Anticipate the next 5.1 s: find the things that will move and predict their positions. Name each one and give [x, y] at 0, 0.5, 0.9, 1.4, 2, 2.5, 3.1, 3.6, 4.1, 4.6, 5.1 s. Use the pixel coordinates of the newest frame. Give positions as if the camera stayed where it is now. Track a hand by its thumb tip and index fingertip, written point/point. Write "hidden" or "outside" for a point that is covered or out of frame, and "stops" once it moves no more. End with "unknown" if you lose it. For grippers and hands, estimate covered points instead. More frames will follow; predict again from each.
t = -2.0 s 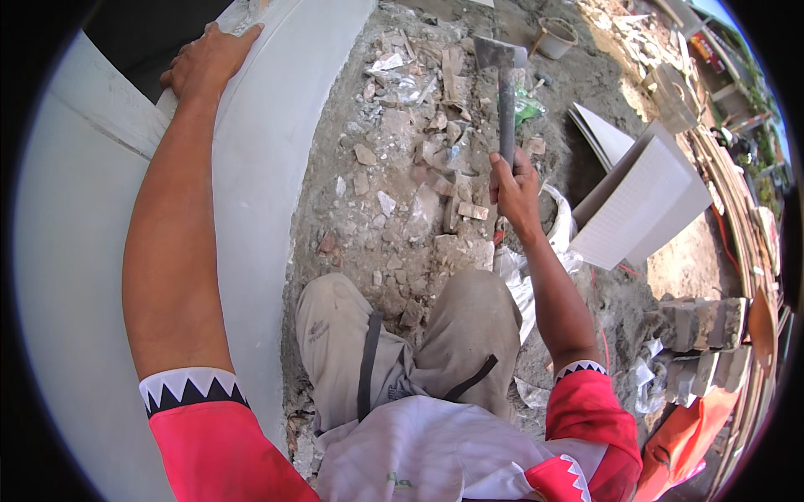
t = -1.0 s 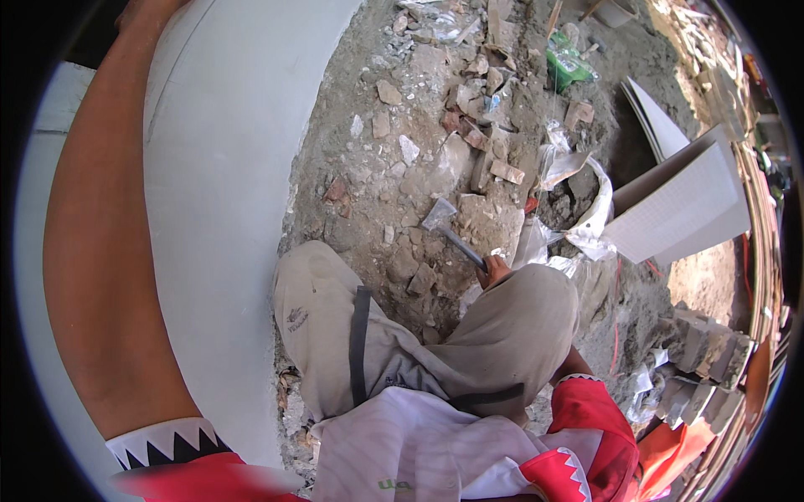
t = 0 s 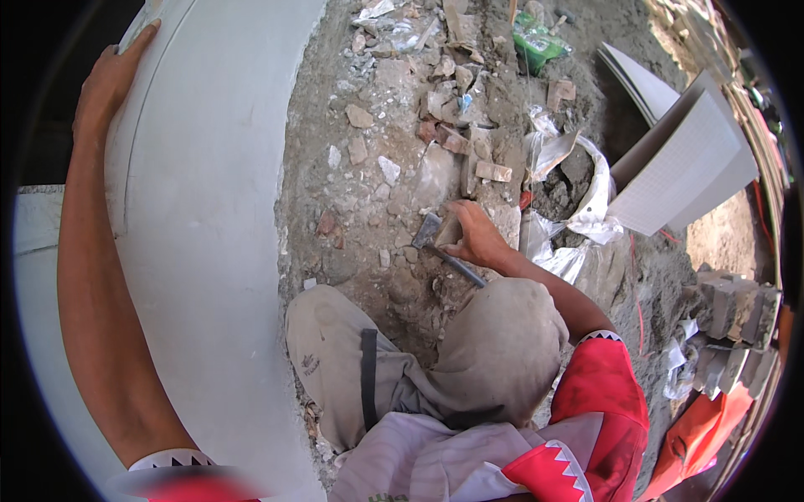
metal hatchet: [445, 256] [445, 256] [445, 256] [445, 256] [445, 256] [445, 256] [445, 256] [445, 256] [434, 252] [418, 246] [392, 275]
small brown brick fragment: [448, 231] [455, 187] [455, 187] [455, 187] [455, 187] [455, 187] [455, 187] [455, 187] [455, 187] hidden hidden
grey-brown rubble chunk: [403, 286] [403, 286] [400, 288] [403, 284] [455, 164] [450, 158] [458, 87] stops
left hand: [150, 35]/[112, 49] [155, 31]/[115, 42] [146, 36]/[106, 48] [147, 34]/[106, 58] [148, 36]/[106, 59] [145, 35]/[103, 59] [150, 33]/[105, 58] [158, 32]/[118, 54] [164, 29]/[131, 51] [172, 23]/[135, 43] [185, 12]/[147, 35]
right hand: [447, 247]/[448, 204] [459, 177]/[462, 158] [406, 294]/[395, 280] [415, 303]/[404, 282] [454, 184]/[473, 166] [453, 181]/[455, 153] [446, 114]/[465, 90] [461, 292]/[464, 278] [493, 254]/[491, 240] [453, 199]/[455, 192] [422, 240]/[427, 234]

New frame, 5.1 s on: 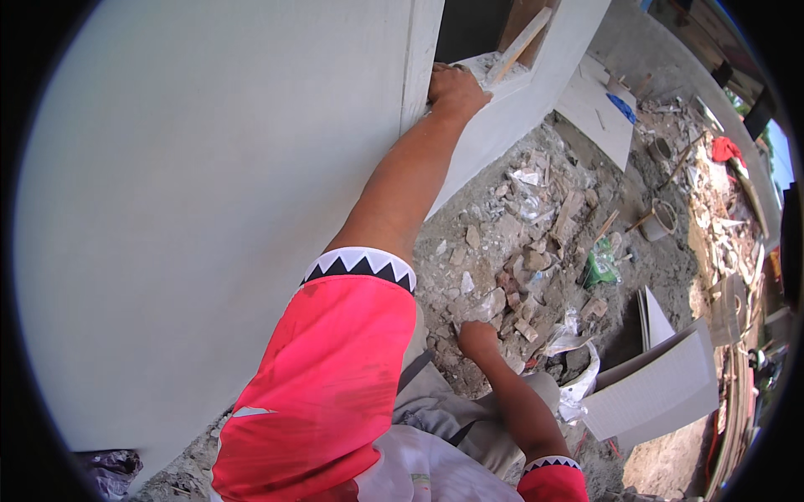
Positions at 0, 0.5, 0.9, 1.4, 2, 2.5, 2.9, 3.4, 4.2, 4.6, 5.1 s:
metal hatchet: [457, 334] [463, 344] [463, 346] [475, 331] [470, 341] [463, 342] [457, 346] [448, 342] [456, 336] stops
long grey concrete piece: hidden [245, 417] [245, 417] [245, 417] [245, 417] [245, 417] [245, 417] [245, 417] [245, 417] [239, 419] [229, 426]
left hand: [486, 96]/[454, 73] [494, 245]/[492, 216] [129, 389]/[89, 380] [112, 308]/[51, 292] [127, 307]/[55, 293] [115, 297]/[59, 283] [165, 365]/[125, 357] [271, 411]/[278, 421] [263, 390]/[269, 414] [265, 390]/[265, 417] [260, 391]/[258, 415]
right hand: [464, 337]/[467, 336] [470, 332]/[481, 322] [466, 333]/[475, 320] [494, 328]/[501, 322] [492, 335]/[497, 325] [487, 323]/[489, 318] [479, 323]/[482, 315] [468, 312]/[471, 307] [479, 307]/[481, 303] stops

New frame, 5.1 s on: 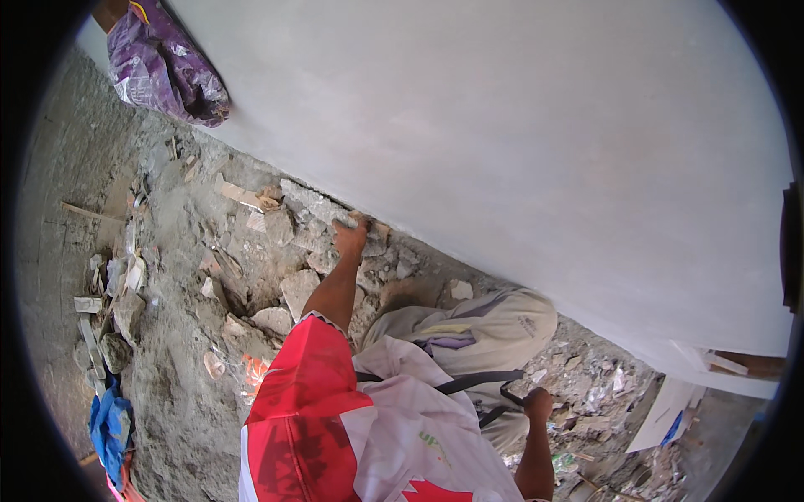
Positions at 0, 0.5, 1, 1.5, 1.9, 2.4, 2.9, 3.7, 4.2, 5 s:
long grey concrete piece: [317, 205] [312, 204] [306, 289] [300, 271] [279, 275] [279, 275] [279, 275] [279, 275] hidden hidden
left hand: [366, 220]/[331, 222] [353, 221]/[326, 224] [290, 331]/[285, 304] [296, 307]/[279, 294] [290, 309]/[279, 293] [283, 302]/[272, 283] [286, 313]/[274, 315] [374, 263]/[362, 233] [412, 278]/[417, 270] [656, 235]/[701, 219]
right hand: [530, 398]/[531, 397] [527, 398]/[531, 396] [521, 389]/[526, 387] [520, 389]/[526, 386] [519, 393]/[526, 391] [521, 399]/[527, 398] [522, 399]/[527, 395] [518, 393]/[524, 389] [512, 396]/[514, 394] [502, 407]/[504, 406]

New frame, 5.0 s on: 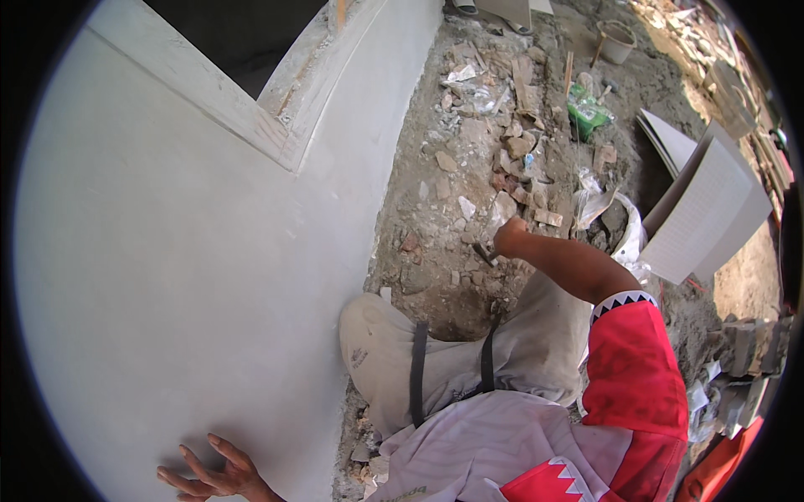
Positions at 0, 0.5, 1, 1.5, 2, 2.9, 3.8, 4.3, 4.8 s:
metal hatchet: [489, 256] [436, 213] [445, 192] [475, 140] [415, 258] [512, 156] [389, 269] [417, 208] [478, 146]
left hand: [203, 440]/[177, 451] [210, 430]/[179, 440] [207, 429]/[179, 438] [209, 431]/[185, 440] [205, 426]/[182, 435] [196, 428]/[173, 436] [203, 425]/[173, 433] [206, 426]/[177, 435] [208, 430]/[178, 441]
right hand: [507, 251]/[507, 245] [452, 237]/[463, 246] [404, 218]/[405, 225] [418, 183]/[424, 196] [403, 275]/[407, 282] [440, 195]/[442, 192] [379, 292]/[381, 294] [399, 237]/[401, 243] [414, 197]/[413, 209]

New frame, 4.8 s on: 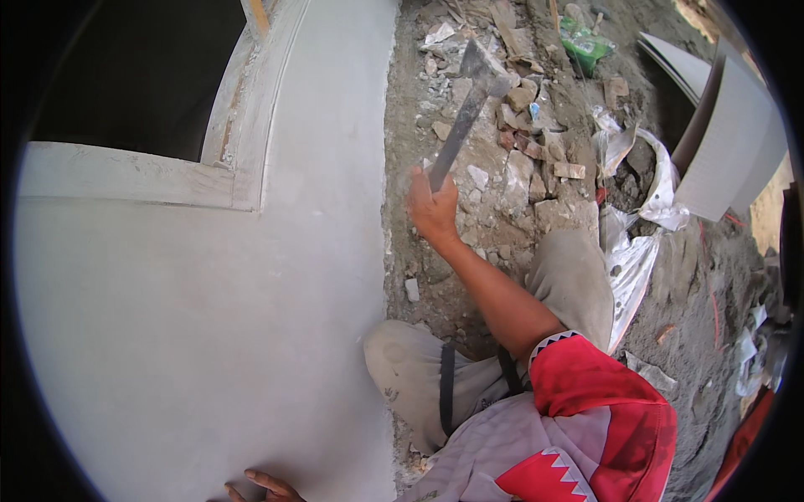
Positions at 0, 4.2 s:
metal hatchet: [470, 110] [426, 222]
right hand: [412, 186]/[415, 197] [442, 260]/[446, 257]

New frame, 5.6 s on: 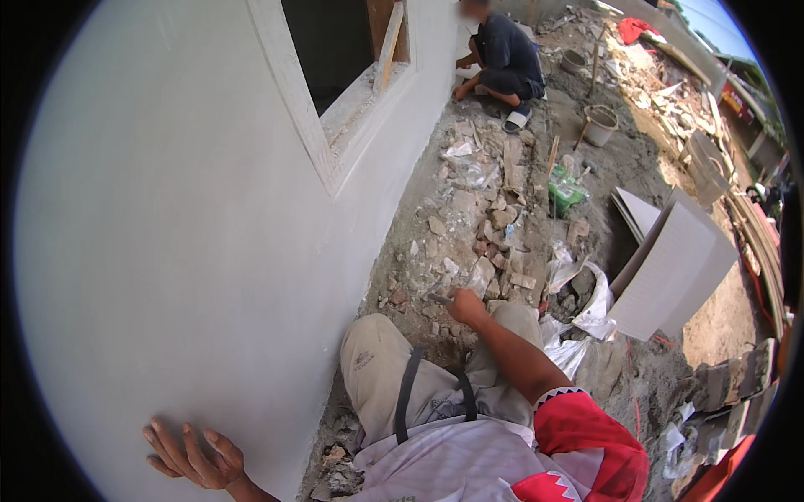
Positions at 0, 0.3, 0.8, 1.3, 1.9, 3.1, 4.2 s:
left hand: [194, 434]/[180, 423] [204, 426]/[180, 422] [323, 401]/[302, 380] [384, 422]/[358, 395] [394, 421]/[359, 389] [388, 423]/[355, 385] [389, 421]/[356, 383]

